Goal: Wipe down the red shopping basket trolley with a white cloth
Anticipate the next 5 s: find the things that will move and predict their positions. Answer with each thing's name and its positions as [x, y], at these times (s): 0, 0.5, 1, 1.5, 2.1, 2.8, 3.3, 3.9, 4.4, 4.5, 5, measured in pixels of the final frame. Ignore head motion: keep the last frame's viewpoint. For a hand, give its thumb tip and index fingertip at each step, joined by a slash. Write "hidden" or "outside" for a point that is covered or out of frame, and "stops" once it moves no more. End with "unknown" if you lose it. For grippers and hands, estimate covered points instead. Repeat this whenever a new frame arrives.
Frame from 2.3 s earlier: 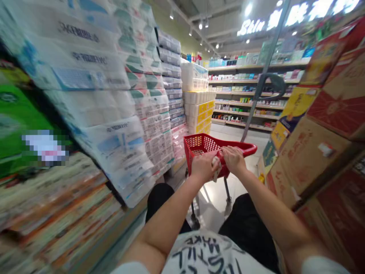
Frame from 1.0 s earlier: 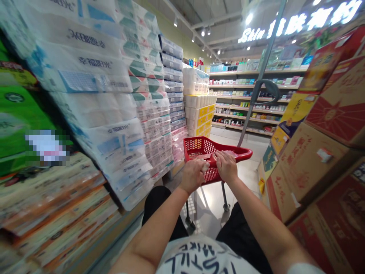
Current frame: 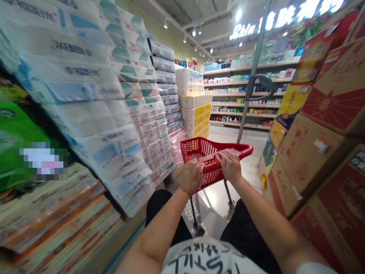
red shopping basket trolley: [209, 160] [208, 160] [208, 159] [208, 161] [204, 156] [201, 149] [198, 145] [198, 146] [200, 147] [200, 147] [200, 150]
white cloth: [201, 172] [204, 177] [203, 183] [207, 168] [198, 167] [190, 166] [190, 164] [190, 161] hidden hidden hidden
left hand: [201, 168]/[203, 164] [206, 165]/[204, 164] [208, 163]/[205, 166] [209, 162]/[206, 162] [194, 154]/[192, 158] [192, 151]/[190, 153] [188, 146]/[187, 149] [192, 147]/[189, 151] [194, 147]/[192, 150] [195, 148]/[193, 150] [194, 150]/[191, 152]
right hand: [223, 158]/[218, 153] [222, 157]/[217, 153] [222, 157]/[217, 154] [220, 157]/[216, 153] [211, 150]/[210, 147] [208, 145]/[205, 142] [204, 142]/[202, 140] [205, 143]/[203, 141] [207, 144]/[204, 142] [207, 145]/[204, 142] [207, 148]/[204, 145]

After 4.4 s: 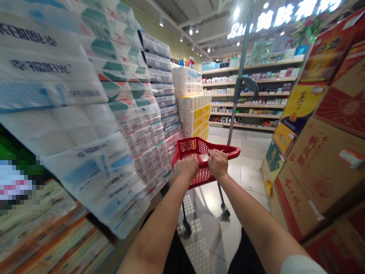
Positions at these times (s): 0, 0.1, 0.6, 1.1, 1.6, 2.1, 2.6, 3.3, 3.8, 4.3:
red shopping basket trolley: [202, 159] [203, 160] [203, 164] [204, 167] [205, 167] [204, 167] [204, 167] [203, 167] [203, 168] [202, 164]
right hand: [211, 156]/[207, 152] [211, 156]/[207, 153] [211, 160]/[207, 156] [211, 164]/[207, 160] [212, 164]/[208, 160] [212, 164]/[208, 160] [212, 164]/[208, 160] [211, 165]/[207, 160] [209, 166]/[205, 161] [207, 165]/[203, 159]

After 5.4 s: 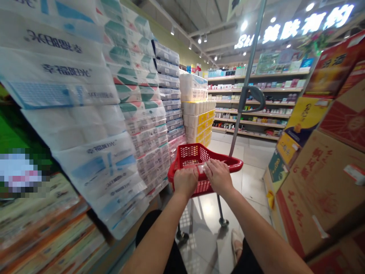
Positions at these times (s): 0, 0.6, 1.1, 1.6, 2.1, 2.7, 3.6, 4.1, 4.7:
red shopping basket trolley: [201, 167] [198, 175] [200, 179] [206, 182] [208, 180] [208, 180] [208, 181] stops
white cloth: hidden [209, 191] [202, 174] [202, 185] [217, 173] [209, 182] [211, 183] [205, 185] [214, 182]
left hand: [195, 170]/[192, 174] [192, 175]/[190, 180] [193, 179]/[190, 184] [199, 184]/[196, 188] [202, 181]/[198, 186] stops
right hand: [207, 167]/[206, 162] [212, 174]/[206, 168] [199, 179]/[200, 170] [206, 188]/[203, 179] [215, 179]/[212, 170] [212, 187]/[207, 177] [216, 188]/[210, 178] [211, 188]/[204, 178] [215, 185]/[210, 176]

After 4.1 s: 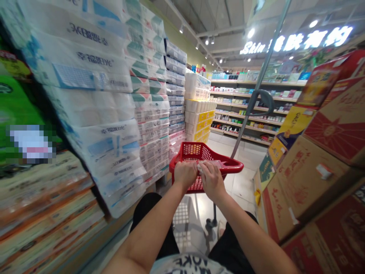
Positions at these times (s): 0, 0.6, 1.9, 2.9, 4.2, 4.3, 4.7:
white cloth: [200, 168] [208, 167] [203, 160] [206, 165] [201, 170] [197, 170] [198, 173]
left hand: [197, 165]/[194, 168] [196, 166]/[193, 170] [194, 165]/[192, 169] [194, 165]/[191, 169] [192, 176]/[193, 166] stops
right hand: [205, 171]/[201, 163] [209, 169]/[205, 162] [203, 163]/[200, 160] [207, 167]/[203, 161] [205, 175]/[200, 167] [203, 177]/[197, 168] [203, 178]/[197, 169]

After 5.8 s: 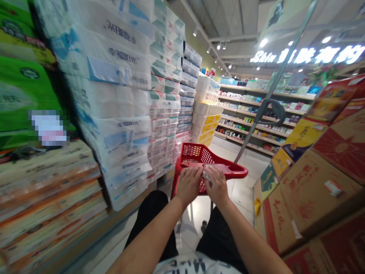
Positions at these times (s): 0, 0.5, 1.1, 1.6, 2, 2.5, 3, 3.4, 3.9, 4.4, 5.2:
red shopping basket trolley: [205, 167] [210, 167] [211, 170] [211, 169] [211, 172] [212, 173] [213, 176] [212, 174] [211, 172] stops
white cloth: [206, 176] [221, 173] [213, 175] [222, 168] [219, 168] [217, 170] [214, 174] [221, 171] [214, 168] [222, 172] [211, 170]
right hand: [208, 178]/[204, 169] [219, 174]/[217, 166] [217, 176]/[213, 167] [219, 171]/[216, 164] [220, 169]/[218, 164] [218, 172]/[214, 165] [217, 176]/[214, 168] [219, 173]/[216, 166] [218, 172]/[215, 165] [220, 173]/[217, 165] [215, 171]/[211, 165]

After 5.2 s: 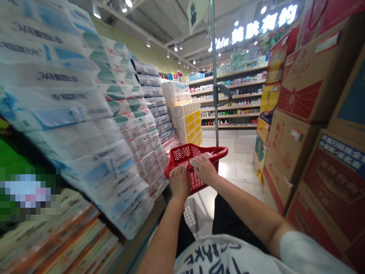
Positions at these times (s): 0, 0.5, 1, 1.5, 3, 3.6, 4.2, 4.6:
white cloth: [193, 164] [192, 156] [189, 164] [195, 160] [191, 161] [182, 161] [179, 163] [180, 169]
left hand: [187, 173]/[188, 164] [186, 173]/[187, 164] [187, 173]/[187, 165] [188, 173]/[188, 165] [179, 174]/[178, 166] stops
right hand: [196, 163]/[192, 160] [191, 158]/[191, 161] [191, 162]/[189, 162] [195, 160]/[193, 159] [190, 164]/[187, 162] [183, 163]/[182, 164] [179, 165]/[181, 167] [182, 173]/[179, 169]

